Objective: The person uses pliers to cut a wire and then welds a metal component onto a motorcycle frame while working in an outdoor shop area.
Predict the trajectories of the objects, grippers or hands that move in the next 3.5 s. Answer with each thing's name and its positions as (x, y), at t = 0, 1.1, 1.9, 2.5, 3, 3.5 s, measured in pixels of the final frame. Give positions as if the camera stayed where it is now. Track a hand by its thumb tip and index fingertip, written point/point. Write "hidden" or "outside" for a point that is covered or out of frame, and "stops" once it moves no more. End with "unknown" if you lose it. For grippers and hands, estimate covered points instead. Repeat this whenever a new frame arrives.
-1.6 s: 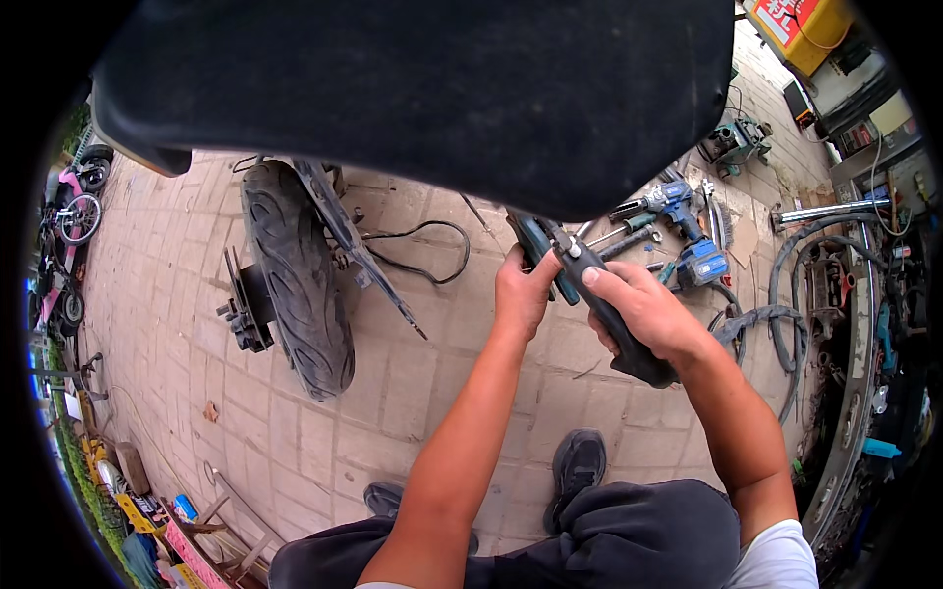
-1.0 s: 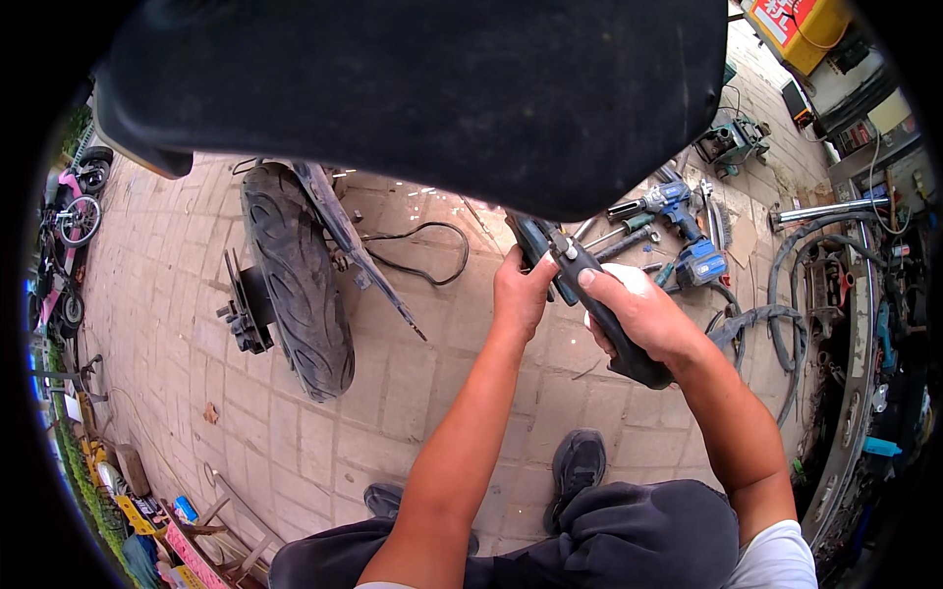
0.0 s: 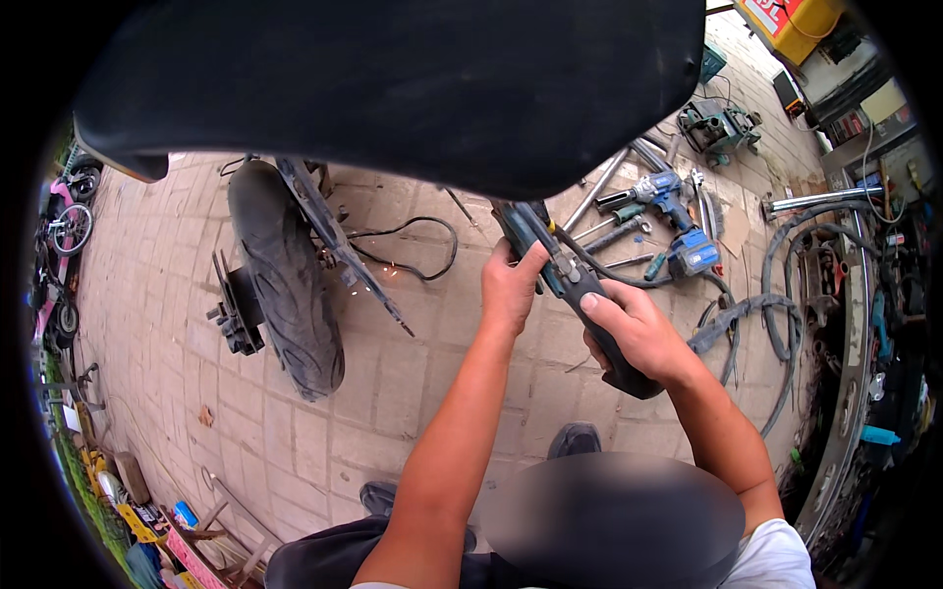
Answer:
green-handled pliers: (522, 239) (536, 261) (524, 247) (529, 249) (523, 240) (522, 238)
right hand: (587, 297)/(584, 313) (572, 263)/(578, 291) (586, 293)/(587, 312) (581, 269)/(584, 300) (583, 258)/(593, 292) (583, 259)/(594, 294)

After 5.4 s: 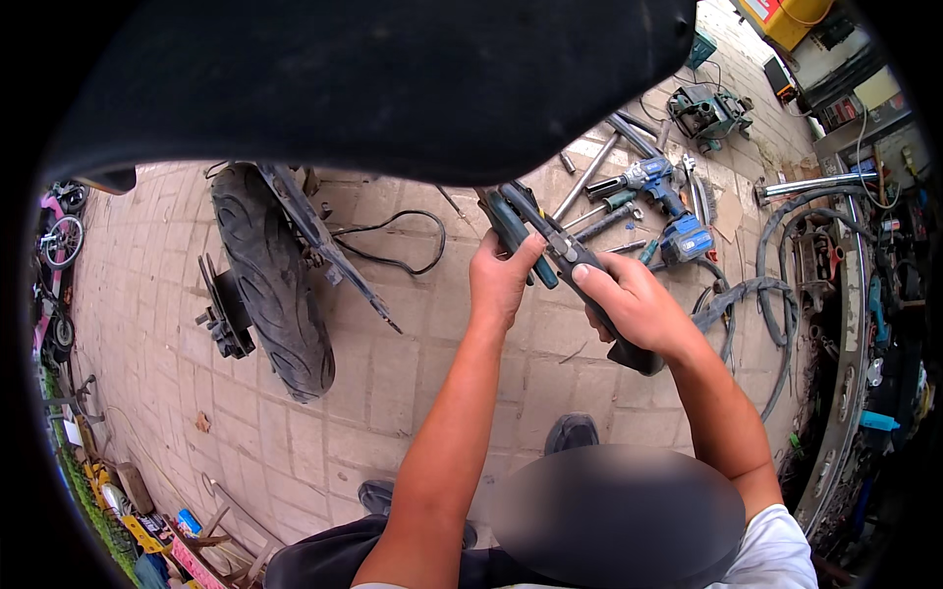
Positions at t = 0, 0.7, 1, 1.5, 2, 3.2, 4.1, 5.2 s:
black welding torch: (585, 277) (584, 264) (582, 265) (575, 261) (601, 277) (601, 303) (497, 376) (525, 378)
green-handled pliers: (510, 228) (507, 222) (505, 224) (500, 219) (510, 216) (491, 239) (432, 345) (432, 345)
left hand: (539, 235)/(528, 234) (543, 237)/(528, 236) (542, 239)/(526, 238) (539, 237)/(528, 236) (551, 229)/(529, 222) (541, 265)/(480, 237) (498, 352)/(505, 355) (532, 383)/(541, 361)
right hand: (578, 272)/(584, 297) (575, 250)/(587, 283) (571, 250)/(586, 286) (572, 251)/(574, 276) (608, 265)/(601, 282) (603, 311)/(600, 324) (552, 359)/(547, 342) (703, 328)/(698, 303)

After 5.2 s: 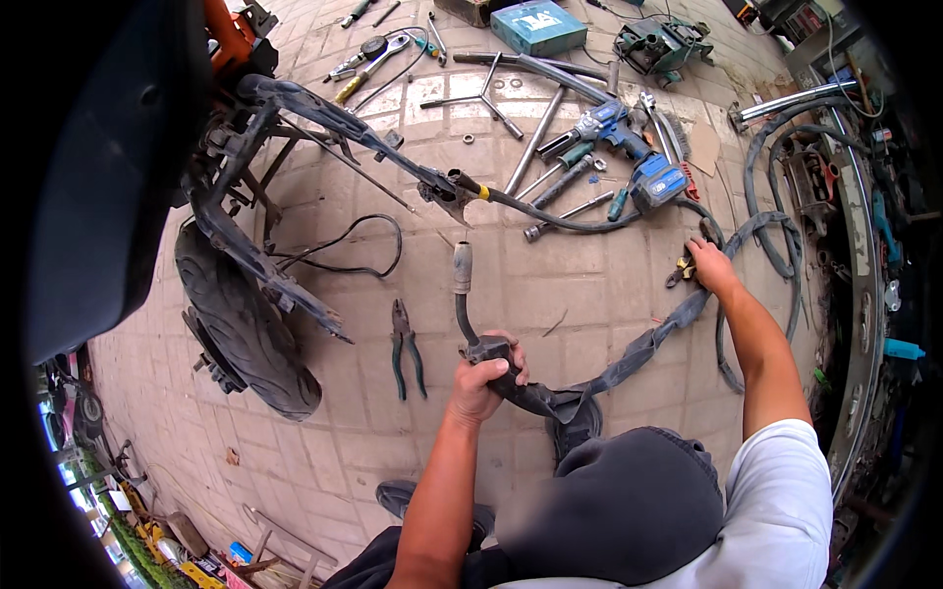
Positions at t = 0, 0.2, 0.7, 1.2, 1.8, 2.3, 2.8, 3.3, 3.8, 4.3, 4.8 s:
black welding torch: (495, 362) (500, 363) (503, 360) (507, 360) (513, 358) (513, 359) (510, 358) (513, 358) (514, 357) (534, 376) (515, 377)
yellow and black wire cutters: (682, 269) (675, 260) (590, 262) (572, 262) (564, 276) (560, 281) (558, 281) (560, 277) (557, 277) (550, 294) (644, 302)
left hand: (502, 367)/(511, 342) (509, 372)/(517, 344) (512, 374)/(521, 345) (517, 378)/(525, 348) (522, 374)/(529, 346) (525, 374)/(531, 347) (523, 372)/(530, 347) (525, 370)/(531, 347) (527, 366)/(532, 347) (538, 355)/(543, 355) (514, 356)/(519, 353)
right hand: (698, 271)/(687, 246) (684, 275)/(686, 249) (619, 291)/(603, 266) (597, 290)/(586, 264) (576, 308)/(577, 296) (569, 318)/(567, 307) (563, 324)/(558, 312) (566, 314)/(566, 305) (563, 309)/(571, 304) (546, 306)/(554, 316) (656, 330)/(657, 323)

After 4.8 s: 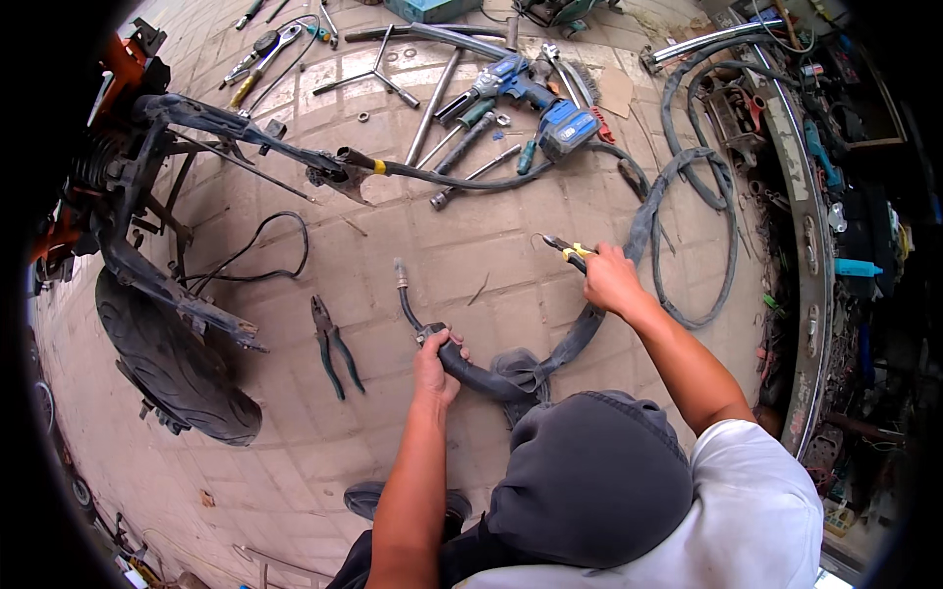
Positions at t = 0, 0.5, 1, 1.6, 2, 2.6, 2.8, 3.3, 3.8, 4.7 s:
black welding torch: (449, 353) (448, 356) (465, 347) (455, 321) (476, 322) (368, 291) (376, 271) (363, 241) (361, 236) (367, 232)
yellow and black wire cutters: (570, 253) (554, 254) (532, 241) (258, 480) (621, 251) (621, 290) stops
left hand: (444, 332)/(449, 328) (443, 332)/(447, 330) (457, 319)/(463, 327) (447, 292)/(455, 294) (451, 292)/(467, 292) (313, 256)/(354, 259) (319, 224)/(344, 242) (343, 233)/(308, 226) (338, 241)/(297, 210) (348, 237)/(303, 221)
right hand: (588, 281)/(588, 273) (572, 272)/(574, 262) (569, 254)/(577, 252) (351, 400)/(321, 381) (602, 262)/(620, 226) (370, 328)/(372, 271) (366, 300)/(389, 282) (354, 263)/(387, 251) (352, 256)/(385, 247) (355, 254)/(391, 239)

